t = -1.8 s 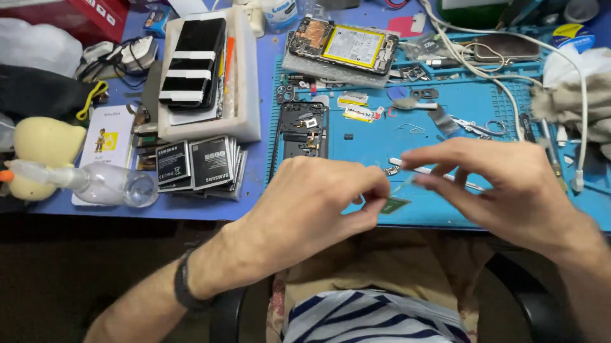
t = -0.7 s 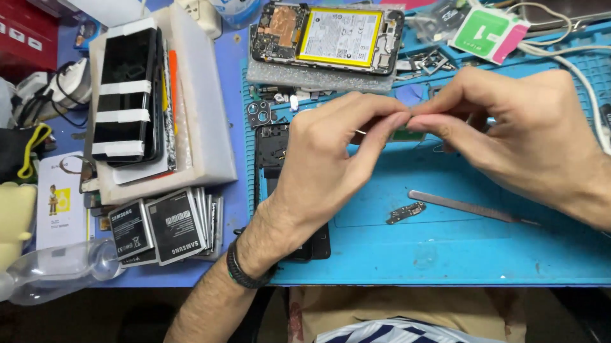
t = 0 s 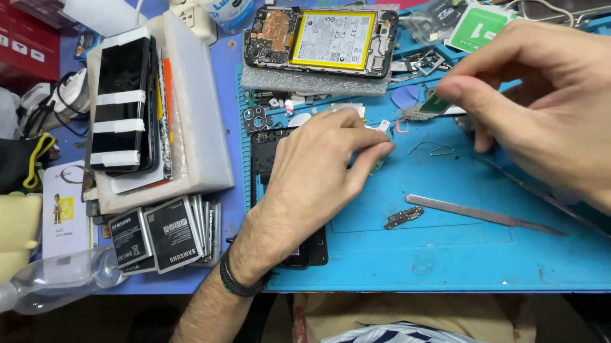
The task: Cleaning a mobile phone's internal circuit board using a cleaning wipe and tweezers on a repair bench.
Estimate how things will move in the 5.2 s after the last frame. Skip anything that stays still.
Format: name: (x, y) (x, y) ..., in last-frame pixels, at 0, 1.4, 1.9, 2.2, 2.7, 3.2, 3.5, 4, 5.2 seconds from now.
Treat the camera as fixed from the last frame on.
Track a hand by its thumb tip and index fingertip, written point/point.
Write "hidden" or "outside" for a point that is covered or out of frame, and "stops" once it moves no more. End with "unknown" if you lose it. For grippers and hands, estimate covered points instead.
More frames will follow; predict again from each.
green wipe sachet: (435, 103) (406, 135) (407, 128) (405, 133) (409, 127) (405, 134) (408, 144) (412, 137) (378, 151)
small white cleaning wipe: hidden (396, 127) (401, 123) (393, 126) hidden hidden hidden (375, 122) hidden
left hand: (386, 147)/(385, 146) (392, 137)/(395, 137) (383, 124)/(392, 118) (386, 134)/(394, 136) (400, 138)/(398, 121) (393, 135)/(399, 131) (395, 144)/(399, 142) (366, 118)/(373, 114) (357, 119)/(350, 110)
right hand: (441, 77)/(450, 82) (413, 136)/(417, 136) (415, 126)/(417, 122) (414, 135)/(420, 132) (419, 127)/(417, 113) (416, 121)/(413, 123) (412, 132)/(410, 123) (420, 122)/(423, 122) unknown

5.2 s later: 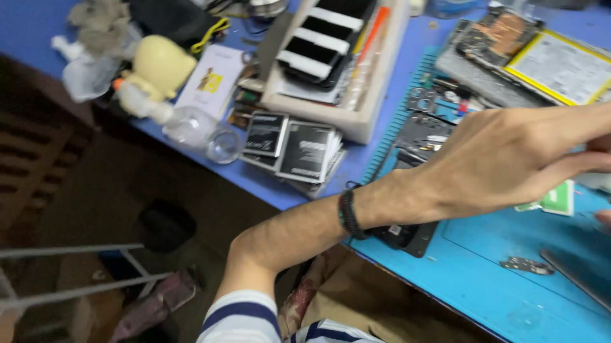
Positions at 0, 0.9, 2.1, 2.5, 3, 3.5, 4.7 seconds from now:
small white cleaning wipe: hidden hidden (278, 266) (269, 262) (260, 254) (257, 254) hidden
clear plastic spray bottle: (196, 131) (181, 139) (331, 303) (324, 296) (234, 173) (194, 111) (208, 124)
left hand: (592, 156)/(593, 144) (84, 72)/(128, 100) (270, 260)/(265, 254) (262, 257)/(258, 252) (260, 253)/(258, 246) (255, 252)/(258, 252) (480, 230)/(484, 284)

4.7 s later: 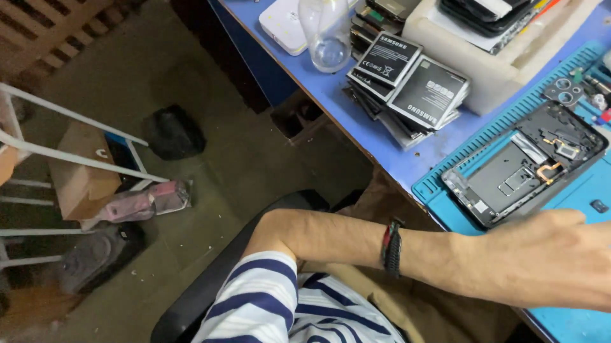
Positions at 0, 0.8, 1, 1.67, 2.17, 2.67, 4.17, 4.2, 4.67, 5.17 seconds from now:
left hand: (596, 245)/(587, 295) outside outside outside outside outside outside outside outside outside

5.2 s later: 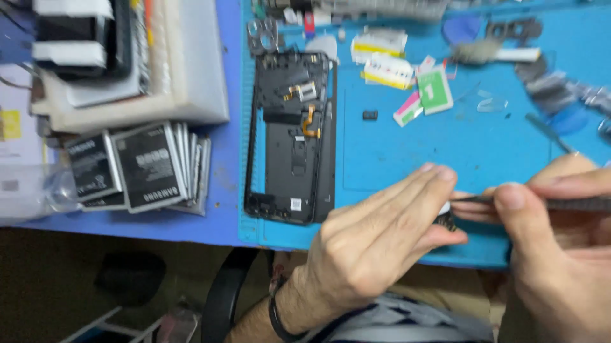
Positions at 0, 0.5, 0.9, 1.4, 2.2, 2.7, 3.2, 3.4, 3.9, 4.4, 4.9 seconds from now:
small white cleaning wipe: (444, 208) (453, 216) (451, 215) (448, 208) (453, 211) (444, 206) (447, 199) (454, 199) (447, 195) (456, 200) (447, 195)
small black circuit board: (446, 220) (453, 229) (452, 229) (448, 217) (449, 220) (443, 216) (444, 212) stops
flat metal scalpel-like tool: (549, 203) (608, 203) (594, 203) (548, 200) (532, 207) (529, 209) (529, 200) (531, 189) (530, 188) (532, 190) (537, 194)
left hand: (466, 228)/(448, 180) (471, 239)/(456, 192) (473, 237)/(454, 190) (459, 223)/(426, 191) (459, 212)/(430, 197) (458, 213)/(422, 194) (465, 230)/(413, 177) (463, 225)/(399, 181) (459, 230)/(392, 176) (466, 236)/(395, 181) (464, 236)/(379, 163)
right hand: (510, 184)/(547, 184) (493, 188)/(522, 194) (496, 187)/(528, 191) (501, 173)/(535, 178) (502, 181)/(535, 189) (501, 188)/(528, 198) (508, 177)/(537, 181) (518, 170)/(538, 164) (512, 173)/(535, 163) (520, 173)/(542, 165) (521, 174)/(541, 172)

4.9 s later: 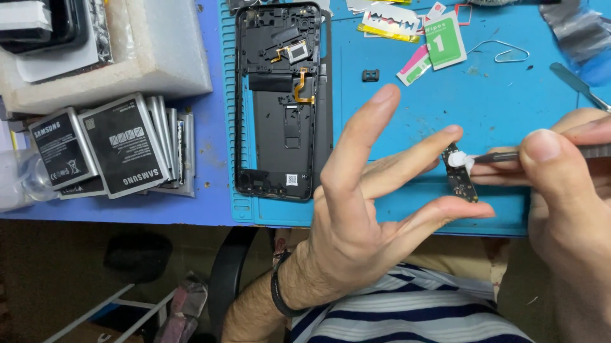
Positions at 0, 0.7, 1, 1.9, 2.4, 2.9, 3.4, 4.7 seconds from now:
flat metal scalpel-like tool: (568, 153) (562, 156) (563, 159) (576, 158) (572, 159) (576, 157) (574, 159) (580, 162)
left hand: (480, 206)/(383, 125) (479, 205)/(402, 139) (478, 200)/(395, 143) (479, 210)/(399, 144) (477, 206)/(392, 139) (483, 213)/(393, 131) (481, 212)/(396, 138) (483, 212)/(393, 133)
right hand: (546, 132)/(569, 128) (534, 136)/(566, 137) (533, 136)/(566, 139) (535, 132)/(573, 139) (534, 132)/(575, 140) (540, 132)/(576, 140) (539, 132)/(574, 143) (540, 134)/(577, 146)

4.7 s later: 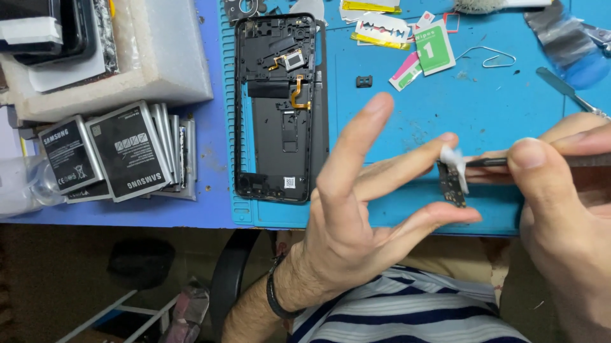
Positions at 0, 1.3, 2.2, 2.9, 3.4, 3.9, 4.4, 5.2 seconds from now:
small white cleaning wipe: (454, 161) (443, 151) (486, 140) (472, 151) (464, 159) (448, 165) (459, 160) (453, 155)
small black circuit board: (452, 182) (442, 174) (444, 176) (449, 188) (456, 199) (457, 205) (454, 191) (451, 182)
flat metal scalpel-like tool: (565, 161) (570, 146) (583, 169) (592, 155) (584, 146) (584, 142) (570, 212) (539, 171)
left hand: (473, 210)/(381, 135) (463, 196)/(366, 124) (467, 200)/(380, 150) (460, 240)/(432, 156) (468, 249)/(443, 180) (473, 251)/(460, 168) (473, 226)/(453, 157) (473, 205)/(449, 152)
right hand: (527, 135)/(562, 146) outside/(556, 136) (498, 147)/(507, 142) (495, 147)/(511, 134) (471, 157)/(490, 148) (467, 162)/(490, 151) (568, 166)/(610, 170) (571, 158)/(573, 152)

